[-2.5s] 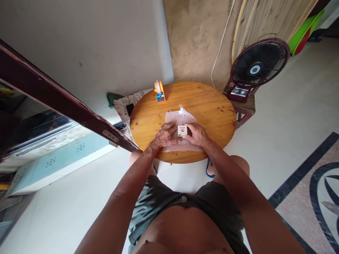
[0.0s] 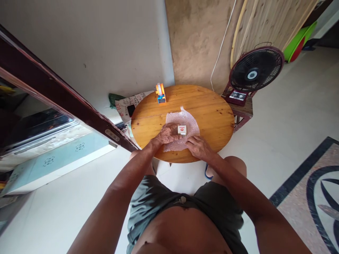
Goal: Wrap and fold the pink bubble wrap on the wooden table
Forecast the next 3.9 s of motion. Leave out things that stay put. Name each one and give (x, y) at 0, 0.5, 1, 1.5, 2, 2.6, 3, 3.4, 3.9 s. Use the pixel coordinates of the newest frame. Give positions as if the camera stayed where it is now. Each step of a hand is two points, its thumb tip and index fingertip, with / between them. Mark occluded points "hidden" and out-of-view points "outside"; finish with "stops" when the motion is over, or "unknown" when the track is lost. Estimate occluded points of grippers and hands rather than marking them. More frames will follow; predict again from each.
pink bubble wrap sheet: (182, 131) (180, 131) (177, 129) (178, 123) (179, 125) (179, 122) stops
right hand: (188, 144)/(186, 147) (189, 143)/(187, 146) (188, 137)/(187, 138) (188, 128)/(188, 129) (187, 125)/(189, 127) (187, 125)/(190, 128) (188, 125)/(190, 127) (196, 123)/(199, 119) (198, 123)/(200, 120)

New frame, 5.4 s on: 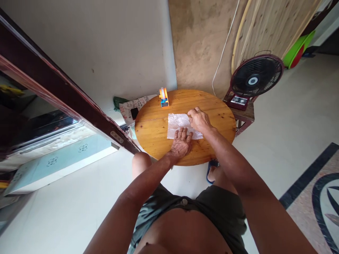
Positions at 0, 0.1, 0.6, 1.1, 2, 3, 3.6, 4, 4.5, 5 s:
right hand: (191, 118)/(190, 115) (189, 119)/(188, 118) (183, 124)/(185, 113) (190, 123)/(190, 115) (196, 124)/(198, 127) (199, 123)/(198, 124) (195, 130)/(194, 127) (193, 132)/(196, 133) stops

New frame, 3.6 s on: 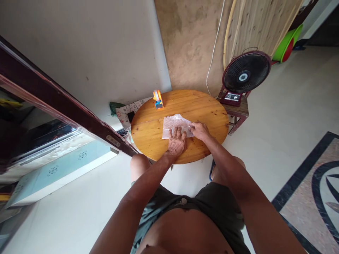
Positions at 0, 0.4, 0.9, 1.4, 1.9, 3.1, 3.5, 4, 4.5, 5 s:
right hand: (189, 129)/(188, 126) (188, 131)/(190, 132) (187, 131)/(190, 130) (188, 131)/(190, 130) (189, 131)/(190, 130) (186, 128)/(184, 127) (185, 125)/(184, 122) (184, 124)/(183, 121) (185, 126)/(186, 124) (188, 129)/(186, 124)

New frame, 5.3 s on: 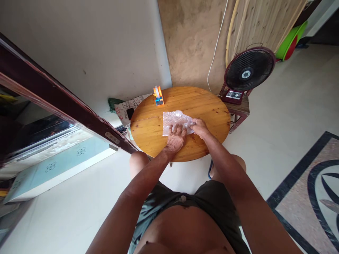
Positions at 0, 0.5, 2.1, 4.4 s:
left hand: (184, 135)/(185, 129) (184, 136)/(185, 127) (174, 134)/(179, 125) unknown

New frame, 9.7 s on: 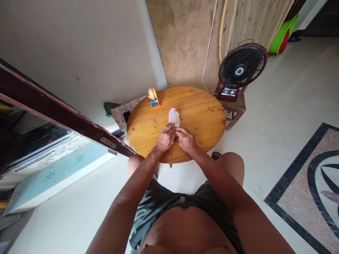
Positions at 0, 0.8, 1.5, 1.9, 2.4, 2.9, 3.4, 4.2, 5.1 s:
pink bubble wrap sheet: (174, 121) (173, 120) (174, 123) (174, 123) (173, 125) (174, 125) (175, 126) (175, 126) (176, 132)
right hand: (179, 134)/(173, 132) (174, 131)/(173, 124) (181, 121)/(183, 116) (173, 121)/(173, 114) (173, 123)/(174, 123) (173, 123)/(175, 123) (174, 123)/(175, 123) (175, 122)/(174, 122) (180, 131)/(173, 130)

